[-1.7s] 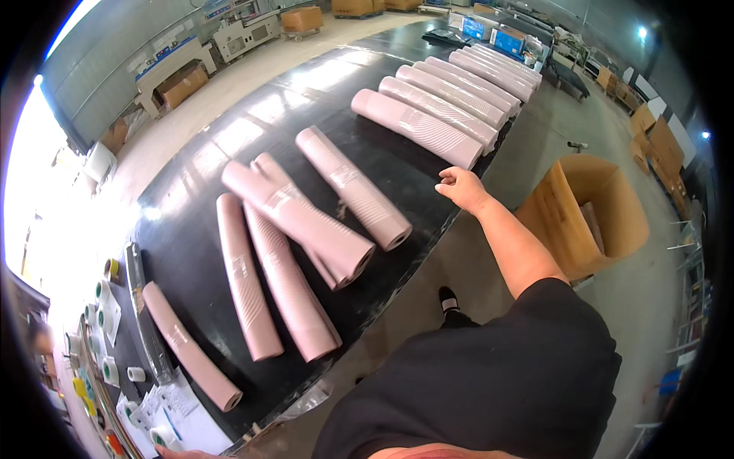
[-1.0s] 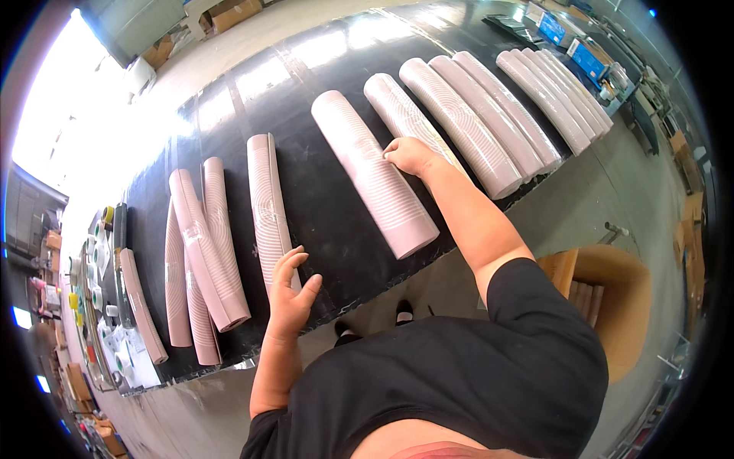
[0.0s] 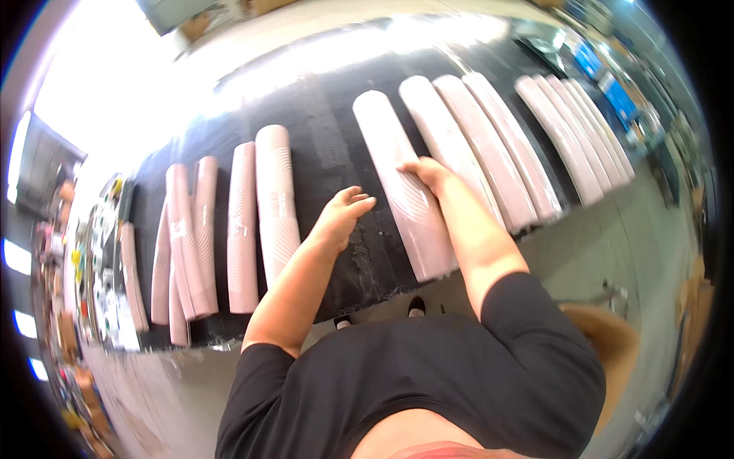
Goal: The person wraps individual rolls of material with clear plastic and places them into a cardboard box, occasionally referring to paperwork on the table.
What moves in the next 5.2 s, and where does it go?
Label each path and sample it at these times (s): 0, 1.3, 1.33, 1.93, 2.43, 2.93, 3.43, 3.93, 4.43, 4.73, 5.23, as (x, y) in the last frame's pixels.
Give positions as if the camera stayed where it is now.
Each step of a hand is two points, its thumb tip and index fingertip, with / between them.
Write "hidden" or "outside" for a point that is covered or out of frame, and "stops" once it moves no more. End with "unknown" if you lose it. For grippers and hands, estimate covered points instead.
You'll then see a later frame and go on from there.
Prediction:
pink rolled mat: (404, 184) (408, 239) (415, 238) (460, 249) (452, 259) (411, 241) (411, 260) (409, 230) (420, 174) (379, 129) (346, 187)
clear plastic wrap with label: hidden hidden hidden hidden hidden hidden hidden hidden (430, 158) (410, 167) (440, 224)
left hand: (374, 198)/(360, 188) (399, 342)/(483, 183) (397, 343)/(485, 157) (394, 328)/(500, 170) (333, 282)/(466, 125) (334, 331)/(427, 219) (373, 375)/(357, 325) (355, 341)/(291, 277) (310, 157)/(288, 167) (442, 339)/(468, 322) outside
right hand: (400, 168)/(400, 172) (466, 320)/(487, 205) (470, 317)/(490, 193) (469, 285)/(513, 139) (479, 322)/(497, 178) (505, 296)/(464, 217) (475, 251)/(456, 235) (469, 306)/(484, 230) (477, 188)/(530, 139) (430, 103)/(428, 84) (380, 180)/(386, 173)

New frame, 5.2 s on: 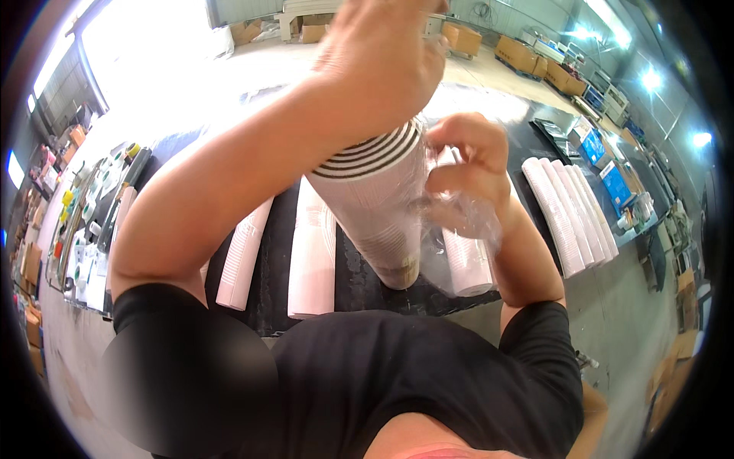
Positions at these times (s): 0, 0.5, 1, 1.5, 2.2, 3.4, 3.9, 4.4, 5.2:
pink rolled mat: (378, 201) (391, 218) (378, 194) (384, 218) (383, 211) (394, 191) stops
pink rolled mat: (466, 252) (466, 252) (466, 252) (466, 252) (466, 252) (466, 252) (466, 252) (466, 217) (610, 254)
clear plastic wrap with label: (459, 224) (418, 260) (404, 272) (421, 244) (400, 261) (493, 323) (498, 325) (491, 304) (546, 333)
left hand: (426, 35)/outside (532, 127)/(576, 20) (370, 30)/outside (377, 203)/(376, 184) (372, 296)/(376, 289) (455, 278)/(463, 272) (490, 242)/(498, 241) (449, 211)/(441, 209) (499, 324)/(527, 182)
right hand: (423, 187)/(431, 180) (400, 137)/(395, 128) (415, 282)/(416, 283) (441, 278)/(433, 260) (410, 283)/(403, 283) (549, 314)/(567, 300) (529, 320)/(530, 311) (493, 255)/(494, 242) (510, 296)/(578, 200)

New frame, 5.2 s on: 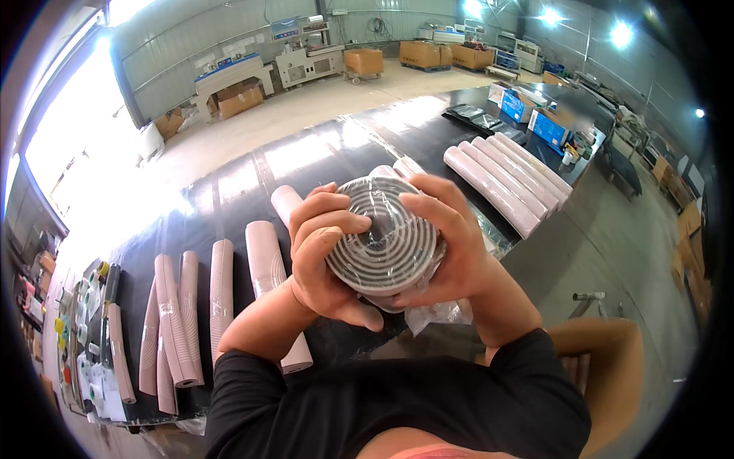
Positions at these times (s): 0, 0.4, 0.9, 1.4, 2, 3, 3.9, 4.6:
pink rolled mat: (383, 239) (390, 233) (449, 201) (444, 205) (451, 223) (442, 214) (379, 212) (374, 261)
clear plastic wrap with label: (438, 312) (438, 303) (477, 243) (477, 253) (493, 214) hidden (413, 252) (424, 238)
clear plastic wrap with label: hidden hidden hidden hidden hidden (435, 169) (375, 185) (373, 247)
left hand: (393, 319)/(329, 210) (416, 277)/(379, 192) (449, 280)/(425, 151) (417, 264)/(439, 160) (412, 257)/(487, 126) (391, 198)/(370, 158) (379, 299)/(364, 294) (412, 330)/(397, 321)
right hand: (396, 293)/(410, 190) (394, 279)/(411, 210) (487, 200)/(433, 150) (455, 224)/(454, 147) (462, 205)/(455, 179) (464, 158)/(478, 163) (401, 176)/(409, 191) (379, 232)/(390, 240)

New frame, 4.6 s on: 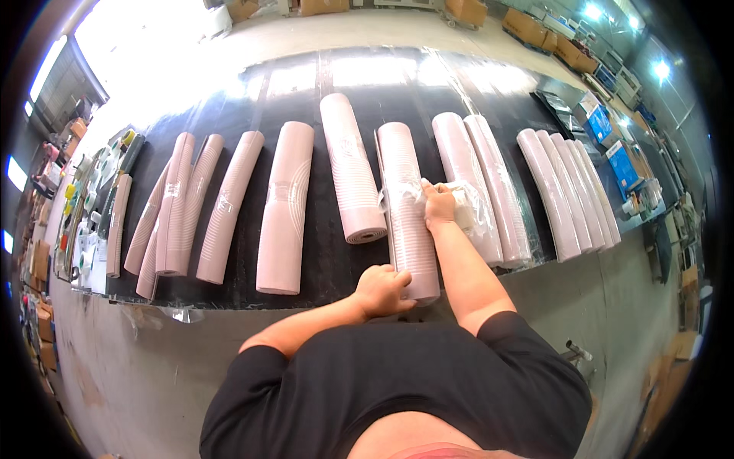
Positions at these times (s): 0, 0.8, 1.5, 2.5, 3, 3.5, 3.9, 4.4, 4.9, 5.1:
pink rolled mat: (406, 210) (410, 178) (406, 176) (392, 182) (396, 186) (390, 180) (394, 183) (395, 189) (399, 194) (398, 188)
clear plastic wrap with label: (468, 209) (449, 256) (430, 238) (419, 271) (422, 261) (418, 252) (422, 257) (425, 269) (425, 279) (425, 303)
clear plastic wrap with label: (411, 195) (424, 218) (414, 176) (407, 182) (406, 175) (396, 165) (399, 175) (406, 199) (416, 208) (412, 224)
left hand: (412, 302)/(402, 286) (412, 243)/(397, 237) (410, 181)/(396, 166) (399, 173)/(398, 168) (406, 161)/(401, 163) (396, 168)/(392, 161) (395, 166)/(390, 164) (375, 166)/(374, 159) (389, 291)/(376, 288) (393, 274)/(382, 277)
right hand: (423, 180)/(431, 195) (461, 221)/(461, 205) (432, 162)/(428, 169) (399, 195)/(412, 187) (413, 169)/(415, 167) (406, 164)/(407, 162) (401, 167)/(402, 166) (421, 175)/(419, 177) (433, 177)/(427, 180) (427, 201)/(420, 206)

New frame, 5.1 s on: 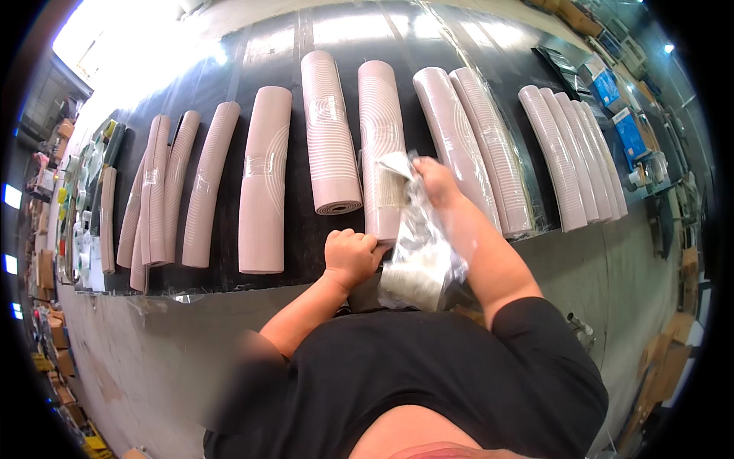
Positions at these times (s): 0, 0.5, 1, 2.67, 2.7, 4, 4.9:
pink rolled mat: (383, 151) (378, 127) stops
pink rolled mat: (451, 138) (451, 138) (451, 138) (451, 138) (451, 138) (451, 138) (455, 154)
clear plastic wrap with label: (419, 275) (429, 354) (311, 318) (110, 305) (111, 305) hidden hidden
clear plastic wrap with label: (401, 189) (424, 273) (272, 256) (110, 300) (111, 300) hidden hidden
left hand: (380, 247)/(369, 251) (390, 203)/(381, 204) (302, 283)/(326, 281) (110, 302)/(112, 299) (110, 297)/(112, 294) (229, 365)/(242, 353) (468, 158)/(435, 150)
right hand: (417, 164)/(410, 169) (479, 341)/(474, 334) (299, 339)/(314, 324) (115, 317)/(116, 309) (116, 318)/(118, 309) (242, 392)/(252, 384) (498, 222)/(505, 210)

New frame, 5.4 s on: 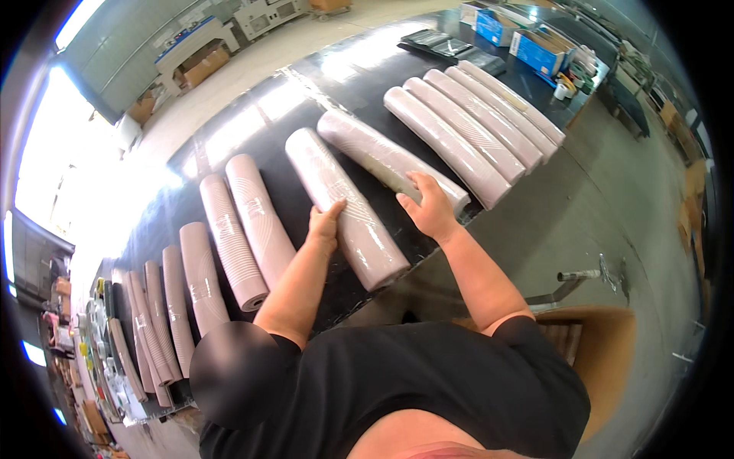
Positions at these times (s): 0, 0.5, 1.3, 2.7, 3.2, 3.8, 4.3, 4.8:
pink rolled mat: (344, 207) (228, 240) (230, 232) (287, 189) (345, 167) (290, 197) (297, 195) (335, 185)
clear plastic wrap with label: hidden hidden (210, 234) (304, 241) (328, 215) (255, 242) (330, 239) (355, 254)
left hand: (346, 201)/(331, 200) (299, 313)/(159, 216) (251, 271)/(158, 185) (304, 260)/(295, 251) (279, 217)/(286, 220) (231, 215)/(230, 228) (301, 212)/(305, 216) (319, 241)/(314, 240)
right hand: (403, 197)/(414, 173) (305, 282)/(326, 176) (251, 281)/(225, 166) (342, 30)/(345, 52) (357, 41)/(341, 57) (289, 81)/(283, 71) (350, 198)/(348, 206) (373, 258)/(377, 253)

